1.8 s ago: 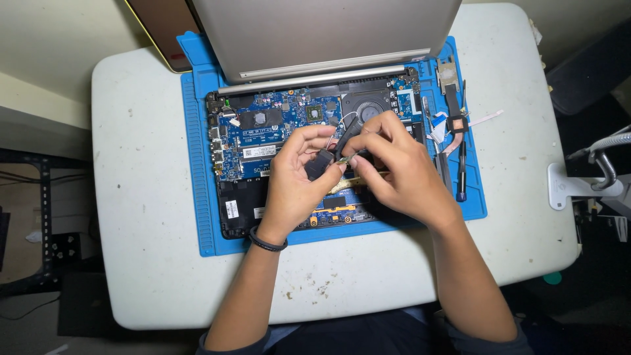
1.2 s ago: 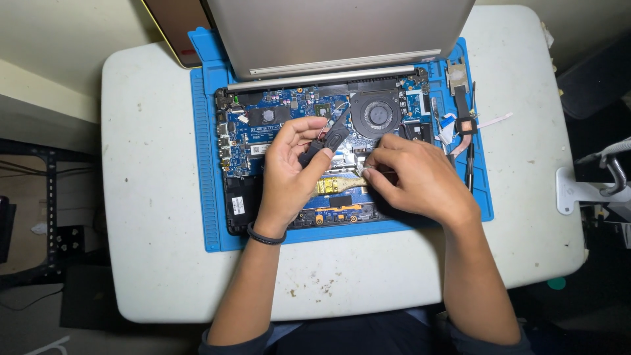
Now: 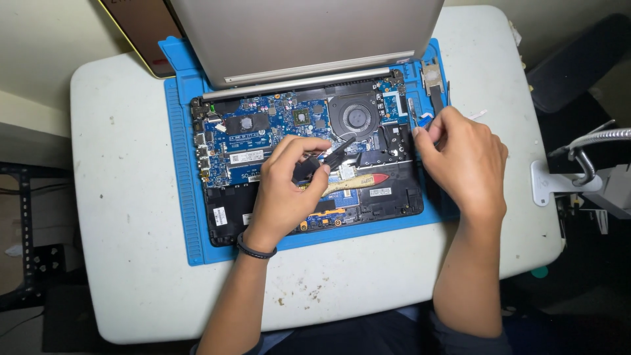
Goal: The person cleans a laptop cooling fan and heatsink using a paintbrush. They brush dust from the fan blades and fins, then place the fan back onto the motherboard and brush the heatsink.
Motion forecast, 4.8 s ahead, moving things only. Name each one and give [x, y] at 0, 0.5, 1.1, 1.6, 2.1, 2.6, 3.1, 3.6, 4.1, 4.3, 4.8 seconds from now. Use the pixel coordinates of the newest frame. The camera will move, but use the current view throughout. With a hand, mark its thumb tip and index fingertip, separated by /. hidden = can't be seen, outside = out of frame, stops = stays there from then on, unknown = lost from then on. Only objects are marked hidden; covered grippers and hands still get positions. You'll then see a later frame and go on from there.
heatsink with copper heat pipe: [437, 104] [437, 104] [447, 125] [444, 127] [440, 124] [436, 125] [443, 129] [349, 164] [300, 150] [268, 139] [247, 137]
wooden paintbrush with red tip: [345, 184] [345, 184] [345, 184] [345, 184] [345, 184] [345, 184] [345, 184] [345, 184] [345, 184] [326, 191] [348, 195]
black plastic speaker assembly: [324, 163] [336, 166] [348, 164] hidden hidden hidden hidden hidden hidden [313, 177] [313, 177]
left hand: [323, 167]/[330, 145] [322, 171]/[337, 157] [340, 178]/[348, 168] [360, 180]/[357, 163] [358, 181]/[356, 160] [356, 179]/[356, 159] [351, 174]/[354, 156] [355, 170]/[357, 154] [303, 144]/[309, 150] [269, 138]/[276, 145] [261, 137]/[270, 143]
right hand: [422, 131]/[432, 144] [434, 138]/[460, 116] [435, 144]/[451, 116] [435, 143]/[451, 116] [466, 119]/[458, 106] [457, 121]/[447, 108] [466, 117]/[454, 110] [378, 139]/[371, 140] [377, 136]/[366, 135] [362, 182]/[360, 168] [387, 197]/[391, 189]

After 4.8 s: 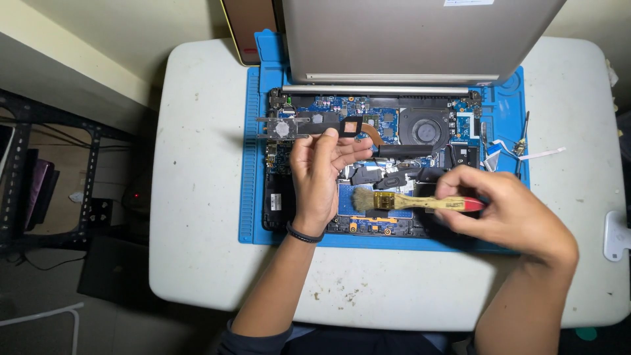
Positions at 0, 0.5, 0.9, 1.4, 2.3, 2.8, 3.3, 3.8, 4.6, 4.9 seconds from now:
heatsink with copper heat pipe: [350, 127] [373, 141] [368, 139] [376, 145] [380, 150] [370, 148] [373, 148] [370, 146] [378, 151] [380, 156]
wooden paintbrush with red tip: [416, 202] [494, 152] [511, 152] [494, 162] [497, 164] [511, 167] [476, 173] [478, 170] [503, 160] [503, 158]
left hand: [331, 133]/[337, 140] [355, 142]/[356, 149] [348, 142]/[348, 153] [358, 148]/[360, 156] [361, 152]/[362, 159] [351, 150]/[353, 156] [357, 154]/[362, 154] [352, 149]/[356, 153] [361, 150]/[361, 156] [366, 150]/[362, 160]
right hand: [440, 214]/[446, 207] [535, 157]/[524, 142] [551, 158]/[532, 143] [515, 161]/[501, 154] [516, 165]/[505, 160] [536, 174]/[519, 162] [488, 171]/[477, 168] [485, 181]/[481, 171] [524, 171]/[512, 158] [524, 170]/[514, 157]

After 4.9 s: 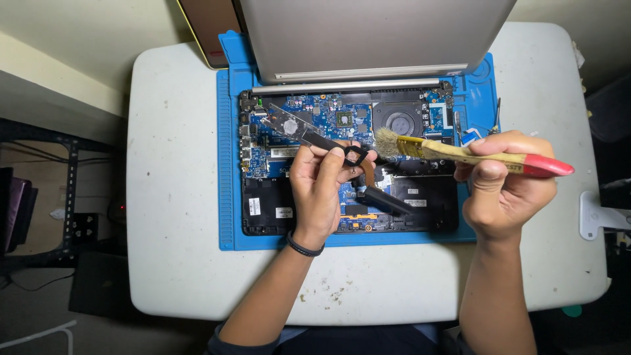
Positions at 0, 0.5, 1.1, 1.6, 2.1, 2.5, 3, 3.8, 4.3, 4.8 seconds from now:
heatsink with copper heat pipe: [353, 156] [355, 147] [354, 148] [355, 149] [352, 150] [344, 149] [338, 150] [334, 144] [320, 140] [318, 139]
wooden paintbrush with red tip: [463, 155] [453, 163] [462, 155] [459, 162] [500, 158] [523, 152] [526, 153] [424, 182] [445, 183] [446, 181]
left hand: [338, 151]/[335, 161] [339, 149]/[341, 152] [340, 150]/[355, 156] [339, 151]/[352, 162] [336, 153]/[346, 145] [329, 152]/[340, 149] [321, 154]/[331, 148] [318, 149]/[329, 146] [306, 147]/[319, 140] [304, 146]/[318, 147]
right hand: [491, 163]/[483, 150] [474, 164]/[469, 156] [486, 161]/[476, 150] [485, 166]/[474, 155] [529, 149]/[510, 145] [566, 138]/[542, 140] [575, 140]/[550, 144] [437, 190]/[436, 188] [451, 180]/[453, 186] [455, 175]/[452, 179]

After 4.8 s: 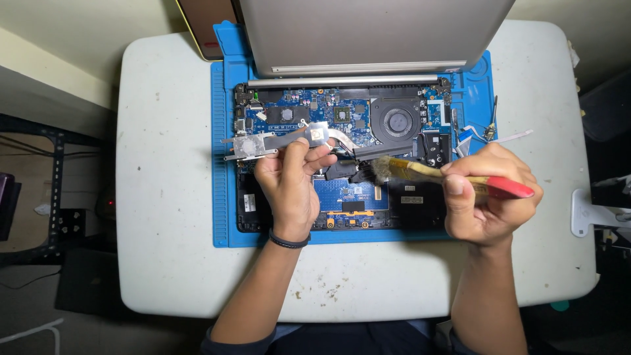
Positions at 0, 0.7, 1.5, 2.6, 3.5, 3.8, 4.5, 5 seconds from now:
heatsink with copper heat pipe: [317, 134] [323, 136] [311, 132] [329, 130] [332, 127] [329, 125] [324, 121] [318, 120]
wooden paintbrush with red tip: [446, 177] [413, 181] [482, 162] [442, 160] [435, 154] [448, 147] [486, 171] [515, 160]
left hand: [302, 141]/[316, 142] [316, 145]/[317, 139] [297, 140]/[306, 140] [312, 139]/[312, 149] [307, 131]/[314, 118] [304, 129]/[312, 120] [302, 128]/[306, 117] [296, 126]/[303, 116]
right hand: [455, 172]/[452, 175] [416, 177]/[413, 182] [497, 152]/[494, 156] [433, 168]/[435, 156] [443, 143]/[437, 152] [457, 134]/[448, 134] [510, 175]/[505, 166] [547, 159]/[540, 153]

